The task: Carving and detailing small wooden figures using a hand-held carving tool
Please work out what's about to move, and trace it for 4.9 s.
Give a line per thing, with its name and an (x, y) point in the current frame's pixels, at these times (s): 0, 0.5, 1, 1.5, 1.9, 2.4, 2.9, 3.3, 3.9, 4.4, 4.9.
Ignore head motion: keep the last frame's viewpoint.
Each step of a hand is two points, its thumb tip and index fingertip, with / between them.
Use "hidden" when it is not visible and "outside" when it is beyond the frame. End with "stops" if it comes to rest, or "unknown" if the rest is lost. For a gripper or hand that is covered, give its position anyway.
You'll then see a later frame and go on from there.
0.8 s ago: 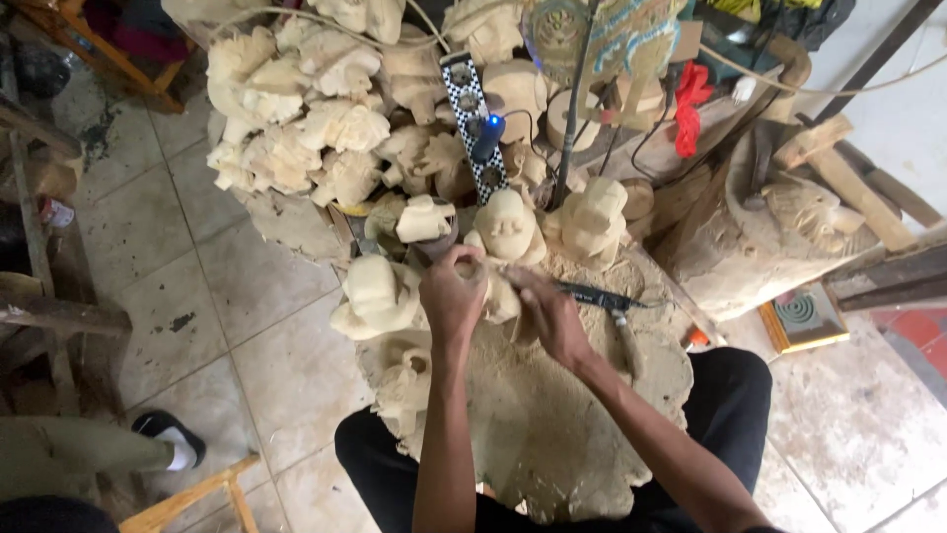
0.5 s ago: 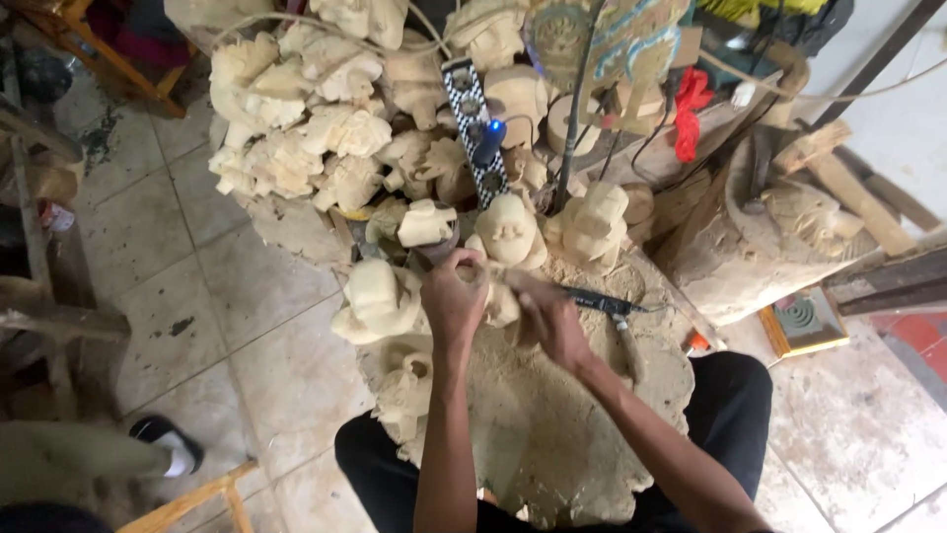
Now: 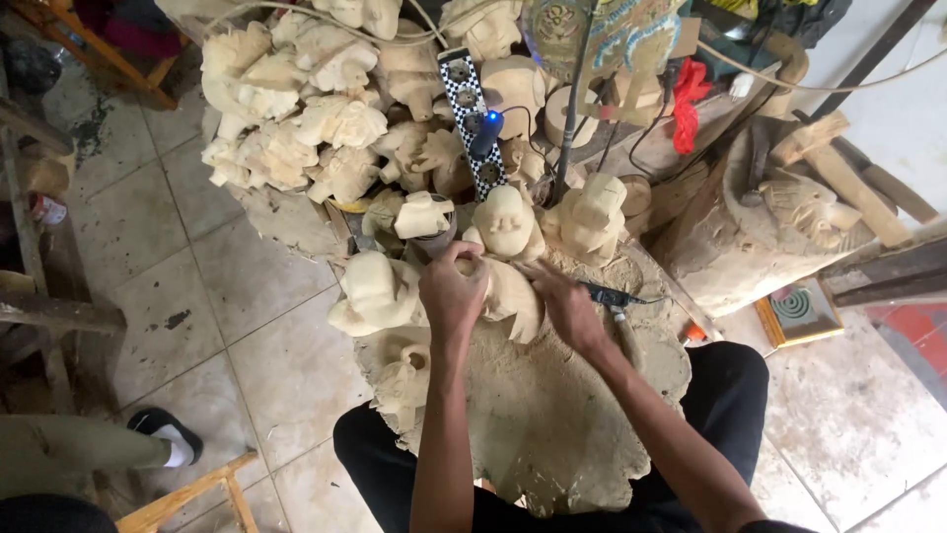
black rotary carving tool: (604, 295) (604, 295) (586, 294) (600, 282) (591, 269) (577, 267) (563, 278) (562, 283) (549, 282) stops
small piece of sandpaper: (525, 269) (560, 262) stops
left hand: (479, 261)/(483, 252) (470, 277)/(471, 260) (469, 284)/(451, 268) (496, 278)/(476, 256) (498, 273)/(484, 251) (494, 239)/(493, 234) (480, 230)/(485, 229) stops
right hand: (532, 286)/(526, 285) (559, 276)/(566, 269) (583, 309)/(580, 283) (579, 308)/(577, 271) (577, 304)/(567, 259) (558, 310)/(560, 264) (546, 299)/(545, 266) (548, 298)/(545, 268) (549, 298)/(541, 268) stops

